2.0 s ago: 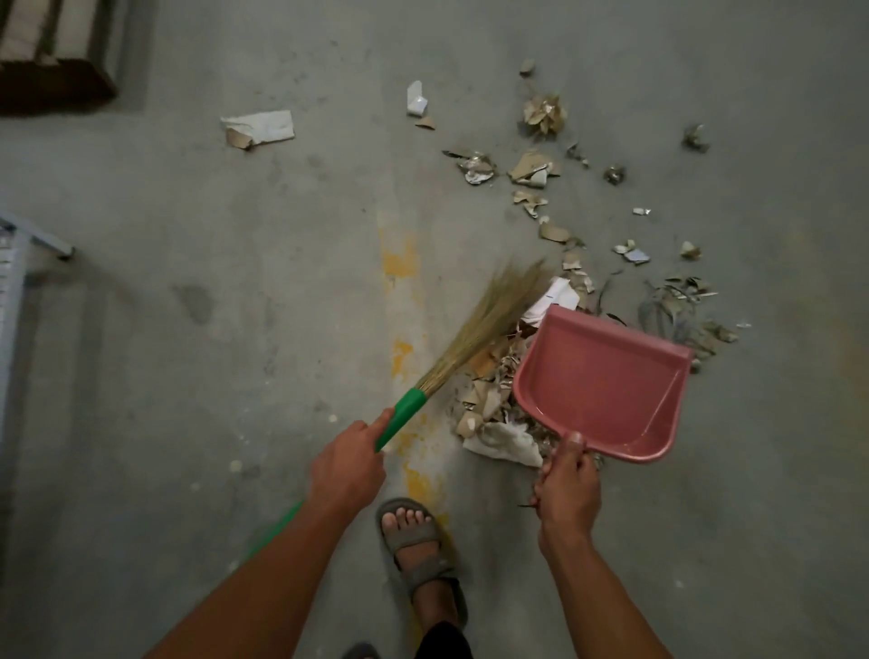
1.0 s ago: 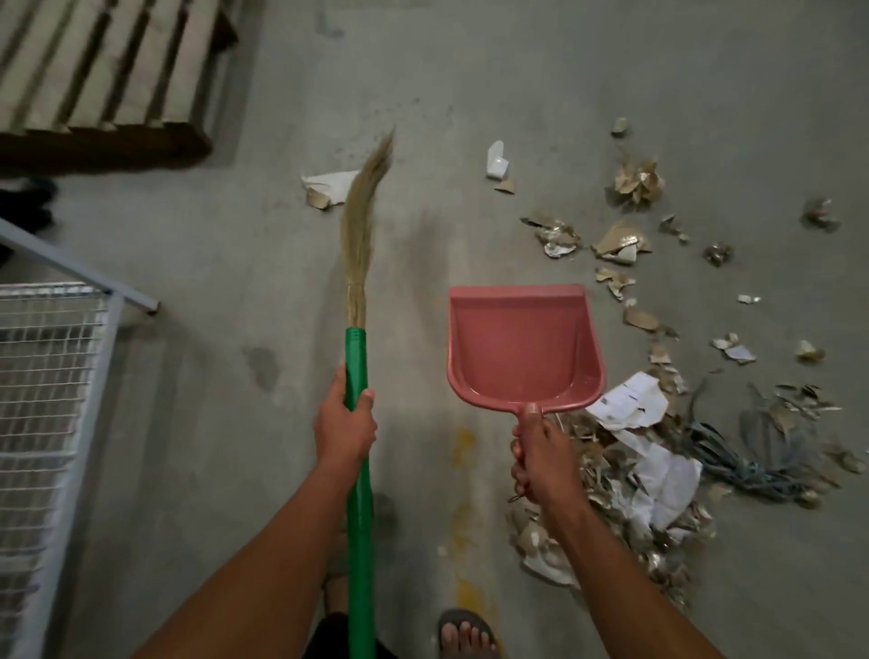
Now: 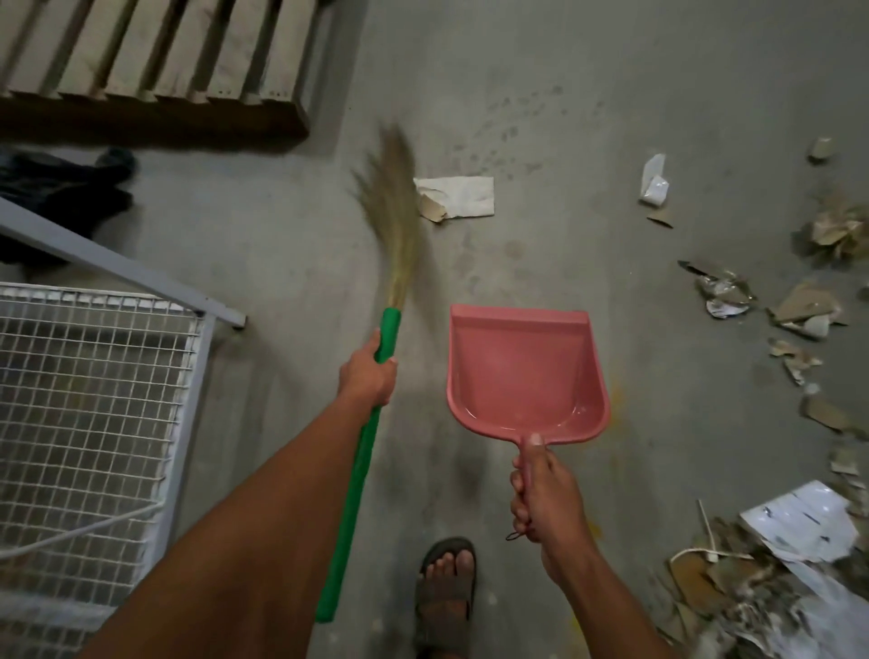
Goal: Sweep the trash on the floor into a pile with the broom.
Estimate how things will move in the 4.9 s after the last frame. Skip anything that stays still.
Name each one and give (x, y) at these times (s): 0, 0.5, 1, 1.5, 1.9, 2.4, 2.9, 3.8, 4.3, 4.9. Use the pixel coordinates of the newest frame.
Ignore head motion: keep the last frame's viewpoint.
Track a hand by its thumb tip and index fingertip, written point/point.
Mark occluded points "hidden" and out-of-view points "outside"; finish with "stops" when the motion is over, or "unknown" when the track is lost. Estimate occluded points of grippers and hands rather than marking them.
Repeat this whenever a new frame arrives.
grass broom with green handle: (390, 323) (405, 297) (546, 338) (528, 217) (618, 217) (696, 197) (780, 170) (796, 395) (720, 292) (702, 354)
pink plastic dustpan: (527, 376) (591, 354) (699, 410) (796, 317) (804, 302) (863, 313) (868, 369) outside outside outside
flat off-white paper piece: (455, 197) (621, 215) (693, 278) (683, 275) (683, 275) (683, 275) (683, 275) (683, 275) (683, 275) (766, 324)
left hand: (392, 360)/(374, 331) (406, 332)/(385, 301) (506, 380)/(514, 340) (521, 264)/(498, 250) (592, 247)/(581, 232) (640, 229)/(646, 204) (731, 189)/(732, 174) (711, 386)/(753, 369) (673, 328)/(665, 297) (660, 372)/(661, 343)
right hand: (534, 434)/(520, 467) (588, 415)/(565, 447) (692, 473)/(662, 508) (787, 378)/(742, 414) (778, 349)/(737, 368) (821, 354)/(774, 364) (822, 403)/(772, 403) outside/(833, 595) outside/(827, 616) (867, 651)/(811, 645)

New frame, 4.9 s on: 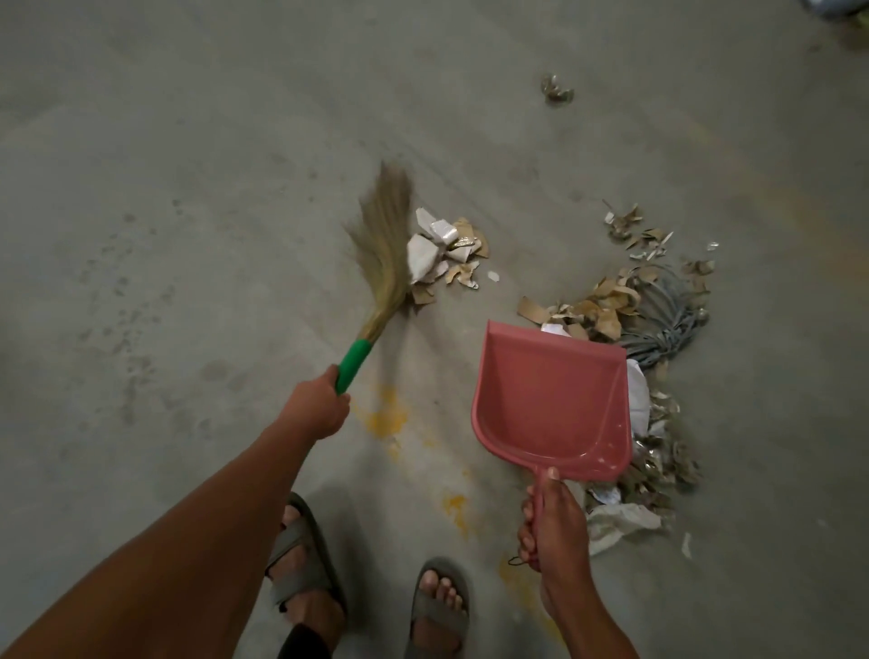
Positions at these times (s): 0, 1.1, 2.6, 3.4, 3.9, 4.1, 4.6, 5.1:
grass broom with green handle: (361, 348) (376, 327) (443, 125) (538, 149) (515, 203) (524, 181) (602, 235) (587, 268)
pink plastic dustpan: (553, 404) (606, 408) (583, 224) (665, 248) (658, 281) (666, 301) (697, 386) (747, 456)
pile of paper and cardboard scraps: (638, 414) (638, 414) (638, 414) (638, 414) (638, 414) (638, 414) (638, 414) (669, 343)
flat off-white paper piece: (421, 257) hidden hidden (546, 355) stops
bundle of grey cord: (663, 319) (663, 319) (663, 319) (664, 314) (664, 310) (664, 323) (664, 323) (719, 363)
left hand: (344, 392)/(333, 365) (360, 390)/(344, 362) (424, 166)/(419, 153) (496, 156)/(513, 142) (460, 201)/(492, 181) (464, 195)/(494, 167) (556, 223)/(589, 218) (520, 267)/(558, 243)
right hand: (551, 468)/(531, 498) (599, 475)/(572, 507) (561, 271)/(529, 292) (642, 282)/(611, 295) (622, 310)/(582, 326) (628, 327)/(581, 346) (651, 417)/(606, 422) (695, 487)/(636, 490)

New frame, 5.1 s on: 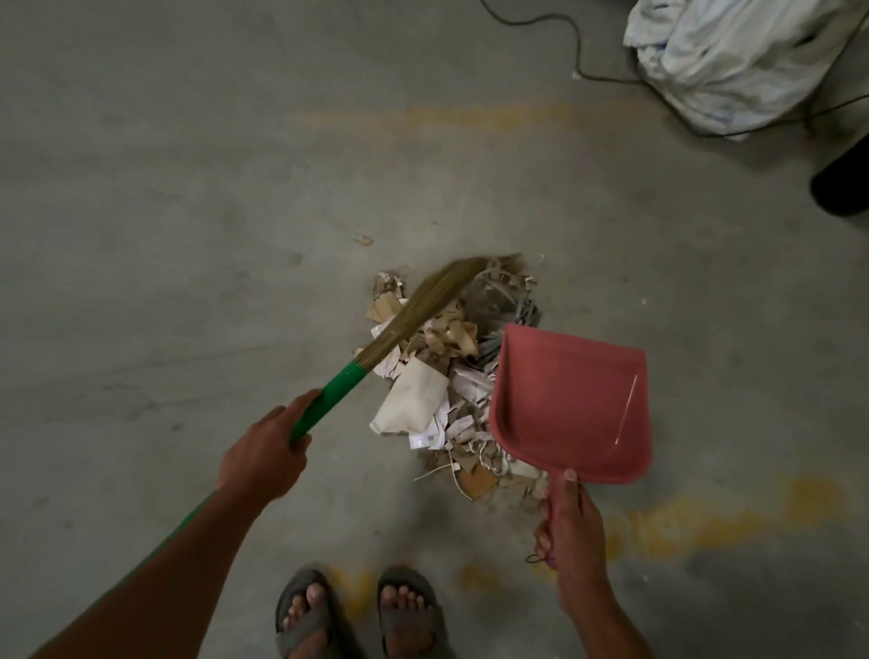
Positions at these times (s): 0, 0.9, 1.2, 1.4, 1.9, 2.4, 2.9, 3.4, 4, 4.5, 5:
grass broom with green handle: (353, 372) (339, 389) (344, 388) (365, 363) (351, 415) (375, 506) (468, 516) (475, 576) (592, 536) (619, 580) outside
pink plastic dustpan: (572, 405) (526, 391) (546, 389) (553, 385) (557, 394) (532, 411) (647, 435) (710, 398) (770, 408) (803, 430) (792, 448)
pile of paper and cardboard scraps: (459, 374) (439, 387) (451, 383) (461, 387) (461, 387) (447, 412) (527, 450) (587, 439) (552, 407) (522, 400) (491, 377)
flat off-white paper piece: (411, 398) (411, 398) (411, 398) (411, 398) (411, 398) (418, 416) (438, 443) (490, 452) (509, 342) (492, 341) (492, 341)
bundle of grey cord: (502, 302) (483, 301) (494, 297) stops
left hand: (306, 432)/(311, 383) (307, 435)/(309, 393) (317, 453)/(309, 406) (338, 416)/(334, 372) (333, 481)/(317, 439) (366, 566)/(344, 523) (466, 596)/(435, 546) (517, 641)/(468, 622) (634, 601)/(586, 578) (670, 652)/(620, 632) outside
right hand: (567, 471)/(543, 506) (529, 452)/(511, 486) (548, 457)/(529, 489) (557, 451)/(538, 484) (562, 460)/(543, 492) (552, 479)/(540, 517) (677, 508)/(669, 549) (747, 461)/(744, 496) (815, 461)/(817, 494) (849, 487)/(850, 524) (840, 501)/(849, 535)

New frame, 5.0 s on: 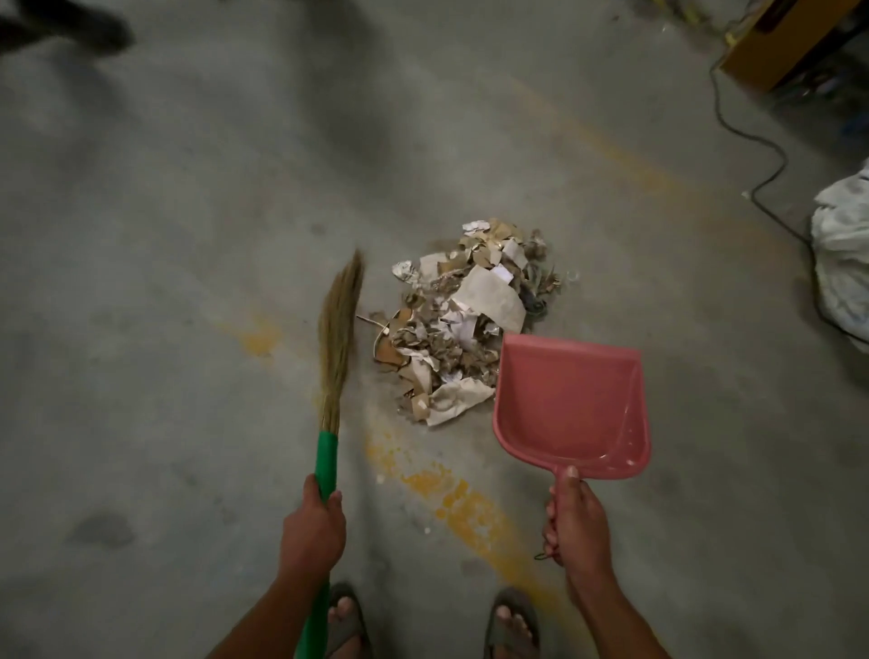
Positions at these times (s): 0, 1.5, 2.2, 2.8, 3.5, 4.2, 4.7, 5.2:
grass broom with green handle: (327, 440) (431, 524) (513, 455) (501, 415) (493, 389) (490, 392) (438, 343) (463, 412)
pink plastic dustpan: (572, 406) (629, 452) (658, 463) (639, 454) (607, 394) (613, 385) (616, 389) (611, 402)
pile of paper and cardboard scraps: (459, 319) (459, 319) (487, 316) (490, 313) (485, 297) (493, 292) (494, 301) (494, 301)
left hand: (332, 493)/(313, 482) (459, 566)/(445, 574) (540, 509)/(512, 494) (526, 442)/(506, 434) (519, 412)/(498, 390) (497, 382)/(501, 410) (445, 321)/(430, 332) (471, 407)/(446, 404)
right hand: (569, 468)/(553, 499) (638, 514)/(627, 545) (665, 526)/(655, 560) (651, 514)/(642, 552) (616, 449)/(605, 481) (631, 436)/(626, 474) (638, 434)/(637, 466) (634, 447)/(631, 479)

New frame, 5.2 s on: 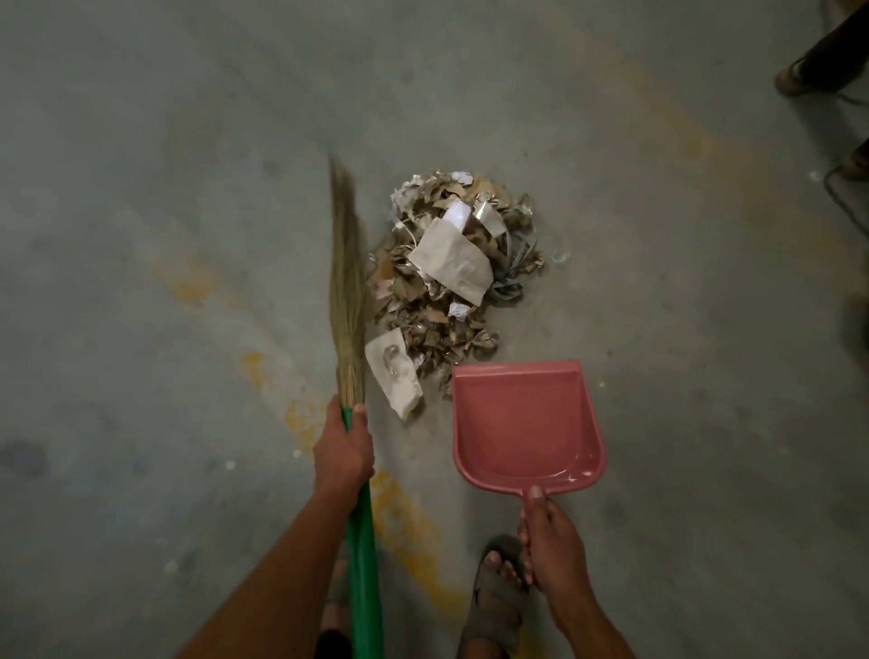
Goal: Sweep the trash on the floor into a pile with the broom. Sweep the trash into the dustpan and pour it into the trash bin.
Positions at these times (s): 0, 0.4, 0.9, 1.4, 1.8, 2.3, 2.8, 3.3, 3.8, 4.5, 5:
grass broom with green handle: (352, 410) (372, 452) (363, 469) (347, 432) (326, 423) (364, 377) (383, 429) (370, 389) (430, 410) (574, 472) (723, 601)
pink plastic dustpan: (527, 428) (524, 443) (496, 493) (429, 477) (423, 431) (435, 382) (435, 380) (446, 394) (521, 413) (697, 474) (866, 600)
pile of paper and cardboard scraps: (448, 279) (448, 279) (448, 279) (448, 279) (448, 279) (448, 279) (449, 267) (445, 252) stops
flat off-white paper piece: (451, 261) (451, 261) (451, 261) (451, 261) (451, 261) (451, 261) (465, 300) (461, 291) stops
crumpled white paper: (394, 372) (394, 372) (394, 372) (394, 372) (394, 372) (409, 372) (415, 391) (421, 405) (495, 432) (671, 496) (834, 624)
crumpled clear plastic wrapper: hidden hidden hidden hidden hidden hidden (451, 344) (458, 339) (546, 357) (735, 414) outside
left hand: (357, 407)/(339, 397) (381, 452)/(366, 457) (370, 468)/(349, 454) (359, 425)/(337, 412) (335, 417)/(319, 402) (370, 372)/(358, 350) (386, 432)/(375, 402) (374, 386)/(363, 357) (437, 407)/(426, 375) (586, 473)/(568, 434) (745, 609)/(711, 551)
right hand: (536, 489)/(523, 526) (545, 496)/(538, 537) (524, 529)/(524, 574) (440, 513)/(430, 542) (428, 463)/(414, 490) (437, 409)/(425, 429) (437, 407)/(423, 428) (458, 435)/(443, 458) (536, 472)/(518, 495) (720, 547)/(693, 573) outside

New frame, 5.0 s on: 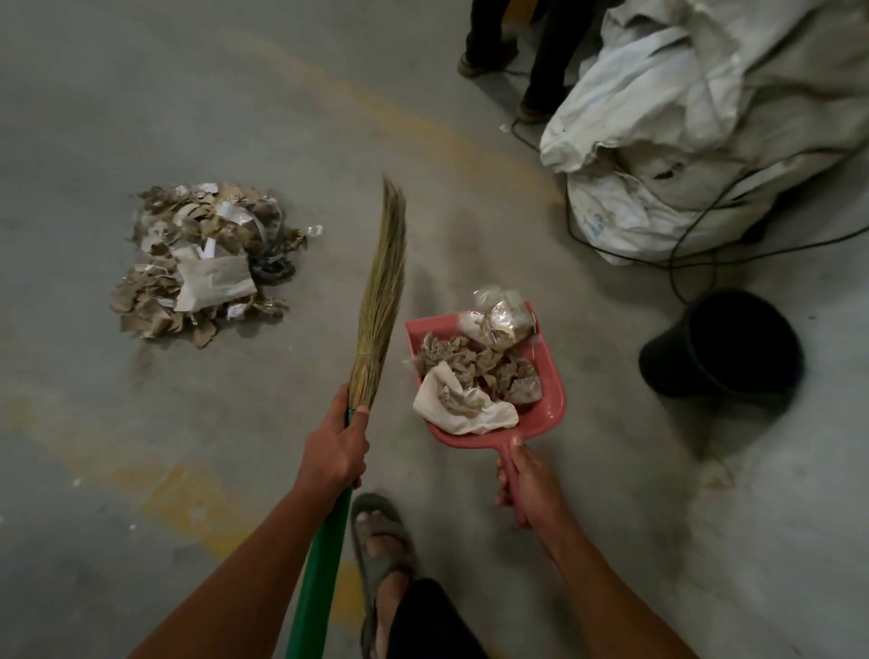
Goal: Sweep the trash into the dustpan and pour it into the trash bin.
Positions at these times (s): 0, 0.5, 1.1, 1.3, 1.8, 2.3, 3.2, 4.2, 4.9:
grass broom with green handle: (356, 410) (511, 426) (612, 412) (620, 410) (612, 419) (623, 414) (570, 402) (305, 401) (189, 334)
pink plastic dustpan: (486, 379) (661, 404) (788, 385) (792, 387) (793, 374) (805, 374) (694, 340) (422, 288) (312, 307)
pile of paper and cardboard scraps: (206, 261) (206, 261) (206, 261) (206, 261) (206, 261) (206, 261) (206, 261) (206, 261) (140, 200)
crumpled white paper: (462, 404) (633, 419) (770, 390) (780, 385) (797, 344) (836, 332) (807, 350) hidden hidden
crumpled clear plastic wrapper: (498, 318) (687, 356) (808, 342) (803, 342) hidden hidden hidden hidden hidden
left hand: (363, 406)/(348, 378) (520, 421)/(498, 394) (625, 411)/(601, 387) (634, 408)/(609, 385) (626, 418)/(601, 394) (639, 410)/(614, 389) (584, 401)/(556, 377) (305, 400)/(301, 382) (192, 326)/(166, 308)
right hand: (513, 439)/(497, 470) (678, 467)/(654, 496) (812, 441)/(788, 455) (834, 430)/(803, 445) (858, 414)/(854, 427) (868, 424)/(867, 434) (733, 378)/(725, 408) (443, 321)/(441, 350) (345, 309)/(354, 332)

